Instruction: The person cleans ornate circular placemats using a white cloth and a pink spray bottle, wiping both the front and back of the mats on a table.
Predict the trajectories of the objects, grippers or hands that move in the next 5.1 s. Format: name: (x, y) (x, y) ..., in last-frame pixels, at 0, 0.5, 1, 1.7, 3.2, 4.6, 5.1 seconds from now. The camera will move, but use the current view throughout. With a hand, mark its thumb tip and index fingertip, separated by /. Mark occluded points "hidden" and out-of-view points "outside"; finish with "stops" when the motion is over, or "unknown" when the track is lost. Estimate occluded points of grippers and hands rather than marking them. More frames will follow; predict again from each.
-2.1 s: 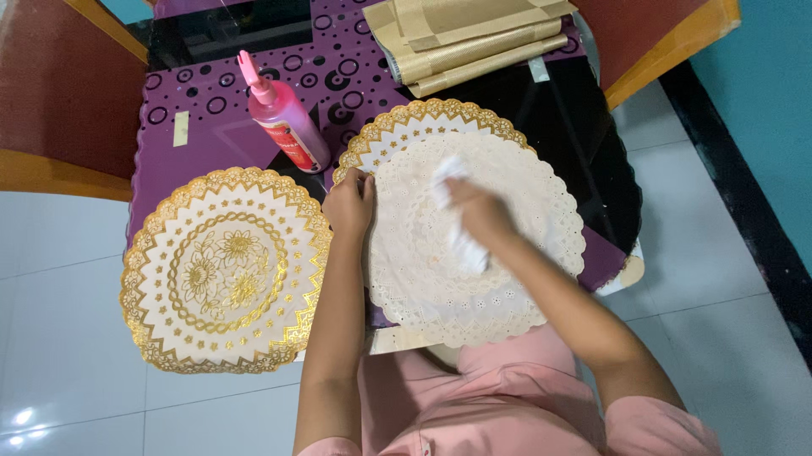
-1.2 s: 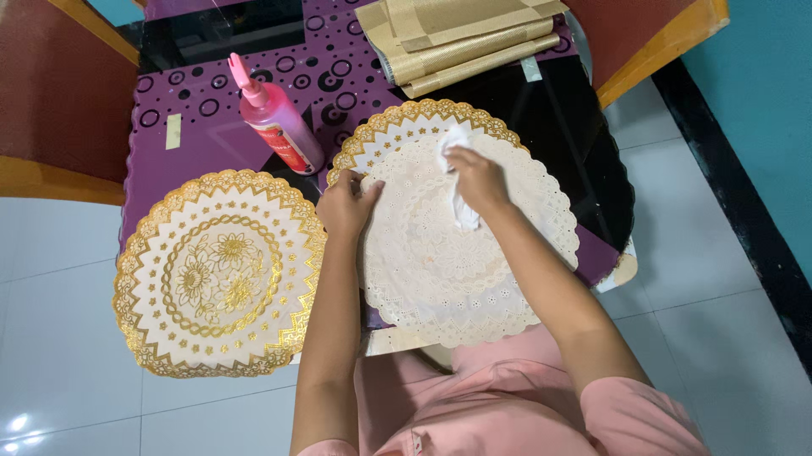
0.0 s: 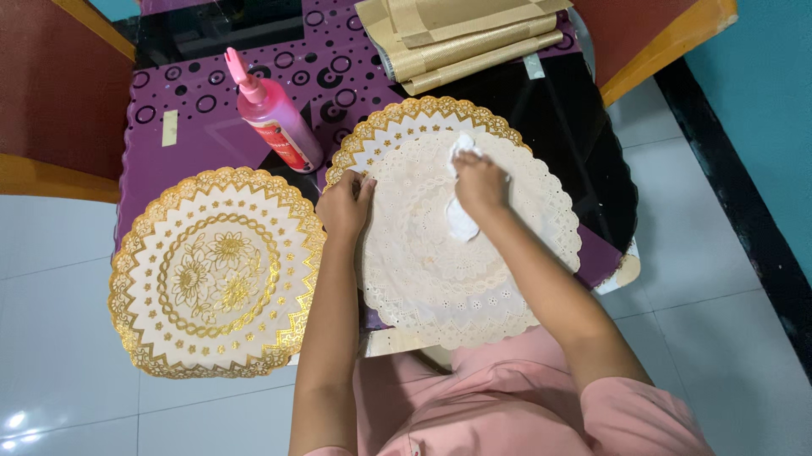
white cloth: (462, 190) (445, 191) (440, 189) (464, 184) (447, 200) (441, 275) (448, 274)
round white and gold placemat: (467, 238) (466, 236) (464, 234) (463, 234) (453, 233) (447, 222) (448, 224)
left hand: (373, 181)/(359, 185) (371, 179)/(358, 185) (369, 179)/(356, 183) (368, 178)/(356, 182) (363, 177)/(348, 180) (434, 293)/(399, 212) (436, 294)/(400, 213)
right hand: (470, 168)/(452, 163) (450, 173)/(428, 164) (441, 172)/(422, 161) (470, 162)/(453, 145) (442, 179)/(426, 168) (430, 256)/(422, 257) (431, 263)/(433, 257)

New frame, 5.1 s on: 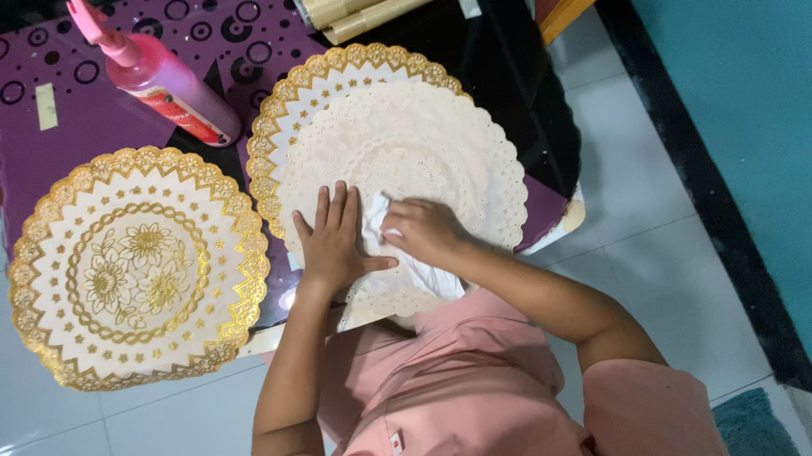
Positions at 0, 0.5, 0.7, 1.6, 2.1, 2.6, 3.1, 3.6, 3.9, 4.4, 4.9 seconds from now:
white cloth: (406, 250) (407, 253) (407, 246) (425, 182) (421, 201) (513, 195) (448, 274) (448, 278) (441, 295) (427, 280) (471, 175)
left hand: (396, 271)/(349, 189) (395, 273)/(353, 191) (397, 275)/(353, 192) (402, 267)/(356, 193) (360, 222)/(346, 195) (354, 225)/(339, 196) (355, 225)/(341, 196) (356, 224)/(340, 195) (354, 224)/(338, 195) (340, 221)/(330, 198) (334, 222)/(320, 202)
right hand: (387, 239)/(389, 233) (384, 240)/(386, 232) (384, 226)/(387, 222) (414, 149)/(421, 140) (416, 183)/(414, 172) (518, 170)/(514, 162) (435, 258)/(424, 251) (442, 245)/(433, 248) (421, 280)/(412, 277) (398, 258)/(393, 256) (466, 145)/(462, 145)

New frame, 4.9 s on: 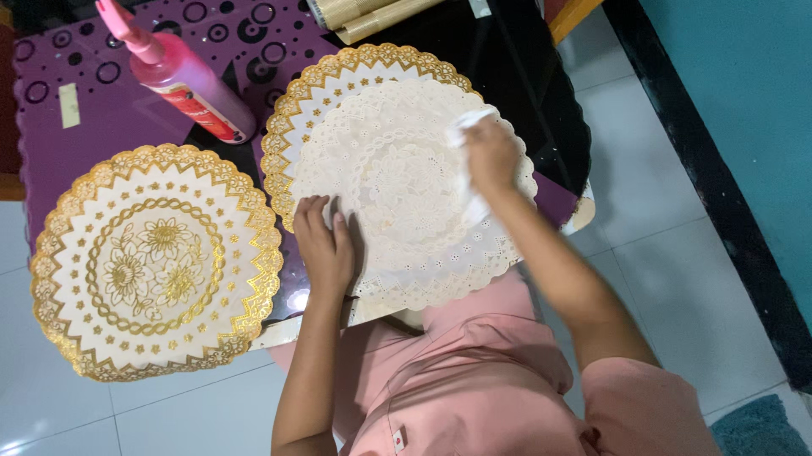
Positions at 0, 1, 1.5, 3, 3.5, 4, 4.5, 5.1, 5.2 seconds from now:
white cloth: (471, 167) (528, 146) stops
round white and gold placemat: (411, 193) (419, 201) (403, 191) (444, 208) (383, 218) (209, 273) (178, 269) (169, 273) (169, 275)
left hand: (338, 217)/(325, 199) (342, 210)/(320, 184) (331, 196)/(308, 165) (339, 219)/(327, 212) (261, 225)/(254, 219) (64, 256)/(69, 242) (38, 249)/(38, 230) (56, 253)/(50, 245) (60, 256)/(51, 250)
right hand: (467, 141)/(463, 141) (469, 180)/(469, 170) (404, 245)/(372, 217) (525, 156)/(531, 147) (480, 174)/(482, 172) (318, 235)/(314, 209) (291, 265)/(288, 259) (285, 274)/(272, 261) (286, 274)/(272, 261)

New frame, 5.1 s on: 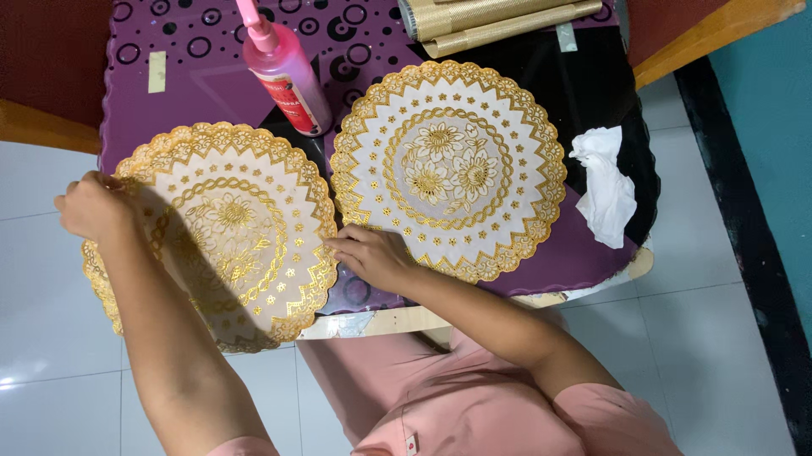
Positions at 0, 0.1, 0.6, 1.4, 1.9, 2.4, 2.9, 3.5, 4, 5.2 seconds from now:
round white and gold placemat: (221, 236) (220, 238) (222, 236) (222, 233) (224, 234) (222, 235) (219, 231) (228, 230) (227, 229) (240, 226)
left hand: (115, 196)/(111, 187) (118, 199)/(111, 192) (127, 199)/(124, 189) (125, 191)/(113, 179) (138, 184)/(116, 173) (147, 181)/(120, 171) (207, 177)/(204, 172) (333, 187)/(336, 168) (331, 175)/(338, 166) (340, 162)/(347, 157)
right hand: (336, 259)/(326, 244) (336, 259)/(325, 244) (338, 265)/(329, 251) (341, 258)/(336, 247) (343, 261)/(333, 244) (343, 266)/(336, 256) (336, 274)/(338, 252) (348, 270)/(344, 251) (350, 268)/(345, 251) (414, 184)/(419, 142)

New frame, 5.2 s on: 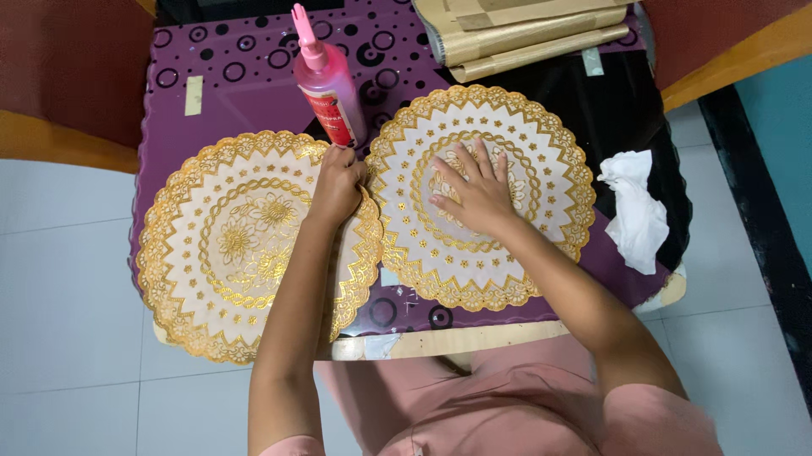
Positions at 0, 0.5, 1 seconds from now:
round white and gold placemat: (259, 243) (279, 231) (288, 227)
round white and gold placemat: (478, 196) (494, 207) (511, 209)
left hand: (357, 178)/(364, 174) (377, 173)/(387, 169) (387, 177)/(395, 175)
right hand: (431, 200)/(435, 159) (443, 211)/(447, 170) (465, 211)/(470, 170)

